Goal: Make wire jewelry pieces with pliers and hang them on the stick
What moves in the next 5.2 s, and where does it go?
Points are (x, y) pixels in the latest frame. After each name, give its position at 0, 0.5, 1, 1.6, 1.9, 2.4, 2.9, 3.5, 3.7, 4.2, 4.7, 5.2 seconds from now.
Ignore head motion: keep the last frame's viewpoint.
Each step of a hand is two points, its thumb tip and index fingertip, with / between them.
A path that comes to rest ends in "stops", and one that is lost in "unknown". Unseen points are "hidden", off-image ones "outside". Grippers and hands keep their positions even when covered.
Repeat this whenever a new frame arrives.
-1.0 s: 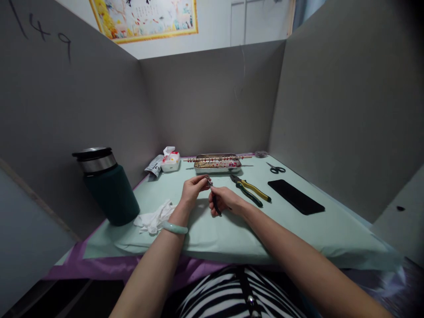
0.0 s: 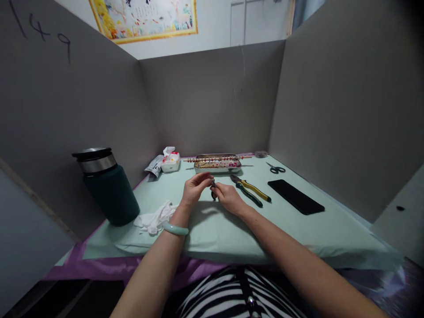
left hand: (211, 179)/(210, 173) (214, 181)/(218, 193) (216, 182)/(219, 190) (216, 185)/(218, 182) (216, 185)/(216, 181) (215, 184)/(215, 180) (216, 185)/(216, 183) (216, 185)/(216, 181) (217, 185)/(217, 181) (217, 186)/(217, 181) stops

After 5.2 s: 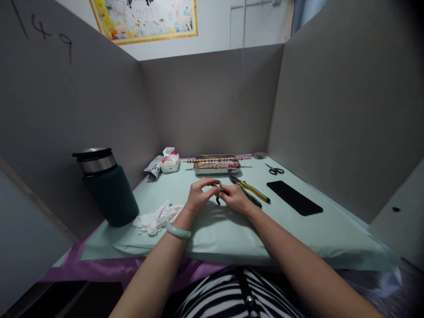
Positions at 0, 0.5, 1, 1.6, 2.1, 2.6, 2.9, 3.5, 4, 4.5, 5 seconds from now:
beaded wire ring: (219, 184) (220, 184) (222, 182) (225, 180) (219, 182) (212, 177) (210, 178) (215, 182) (215, 183) stops
left hand: (220, 188)/(219, 183) (220, 188)/(220, 183) (223, 192)/(223, 182) (227, 196)/(226, 196) (220, 188)/(220, 183) (213, 182)/(212, 175) (213, 184)/(210, 177) (215, 182)/(215, 184) (214, 183)/(214, 187) (214, 183)/(215, 188) (214, 184)/(214, 191)
right hand: (216, 192)/(221, 199) (218, 192)/(221, 199) (218, 190)/(220, 198) (218, 188)/(220, 195) (216, 190)/(219, 197) (218, 196)/(225, 202) (217, 197)/(221, 197) (219, 180)/(217, 184) (216, 185)/(217, 185) stops

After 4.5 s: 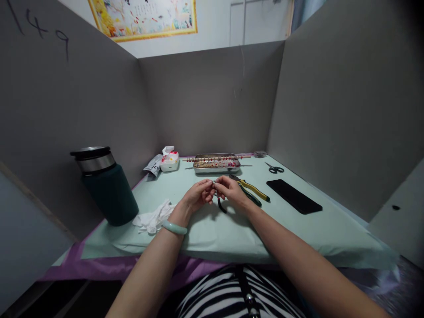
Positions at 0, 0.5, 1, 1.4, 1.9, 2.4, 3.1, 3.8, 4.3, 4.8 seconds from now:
small black-handled pliers: (220, 202) (220, 202) (220, 202) (220, 197) (228, 184) (218, 195) (218, 197) (217, 195) (217, 188) (217, 190)
left hand: (213, 182)/(214, 187) (213, 183)/(213, 189) (209, 180)/(210, 182) (208, 179)/(207, 180) (206, 179)/(205, 179) (210, 180)/(209, 180) (213, 180)/(210, 180) (213, 180)/(210, 182) (214, 184)/(211, 178) (216, 187)/(217, 179)
right hand: (214, 184)/(217, 186) (214, 185)/(216, 187) (215, 188)/(219, 188) (221, 199)/(221, 198) (228, 174)/(219, 177) (215, 189)/(208, 189) (214, 190)/(212, 196) (213, 188)/(212, 195) (217, 187)/(214, 193) (217, 190)/(215, 197)

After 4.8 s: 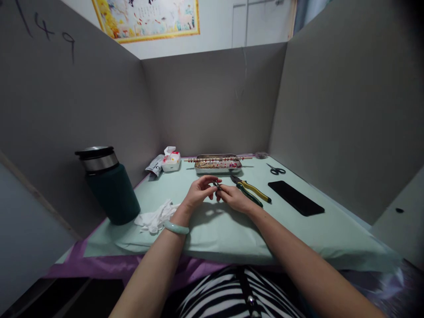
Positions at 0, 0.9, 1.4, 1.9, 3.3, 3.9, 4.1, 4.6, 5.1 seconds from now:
small black-handled pliers: (219, 191) (217, 193) (217, 193) (221, 189) (219, 201) stops
beaded wire ring: (218, 185) (218, 185) (217, 183) (210, 176) (216, 186) stops
left hand: (218, 187)/(218, 179) (223, 192)/(219, 194) (219, 187)/(218, 181) (210, 180)/(209, 173) (218, 185)/(217, 190) (217, 185)/(214, 189) (219, 186)/(216, 190) stops
right hand: (218, 191)/(216, 198) (220, 192)/(218, 198) (219, 191)/(221, 199) (216, 193)/(216, 196) (217, 184)/(217, 187) stops

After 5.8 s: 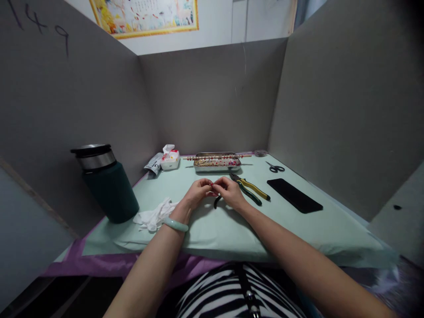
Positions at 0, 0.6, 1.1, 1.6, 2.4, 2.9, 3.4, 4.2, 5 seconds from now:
left hand: (216, 188)/(214, 186) (213, 183)/(212, 180) (212, 181)/(214, 176) (206, 175)/(212, 175) (191, 168)/(212, 167) (187, 167)/(211, 166) (189, 168)/(213, 166) (193, 169)/(211, 168) (213, 183)/(212, 181)
right hand: (215, 185)/(215, 187) (216, 183)/(215, 183) (215, 185)/(213, 182) (217, 182)/(217, 179) (212, 185)/(214, 188) (213, 186)/(212, 189) (211, 186)/(211, 188) (218, 180)/(216, 180) (215, 188)/(223, 189)

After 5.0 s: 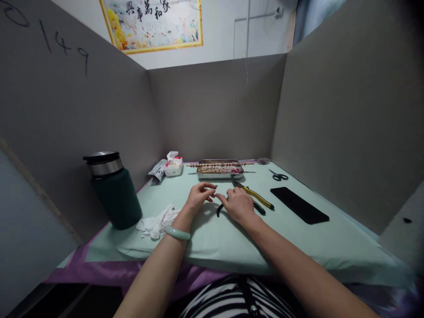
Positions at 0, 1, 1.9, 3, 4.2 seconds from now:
small black-handled pliers: (221, 207) (232, 189) (221, 198) (219, 193) (220, 191)
left hand: (216, 190)/(215, 188) (209, 184)/(208, 186) (211, 185)/(211, 183) (209, 186)/(215, 185) (211, 183)/(210, 182)
right hand: (218, 195)/(226, 197) (231, 186)/(222, 179) (218, 199)/(215, 203) (219, 196)/(220, 201) (220, 195)/(219, 200)

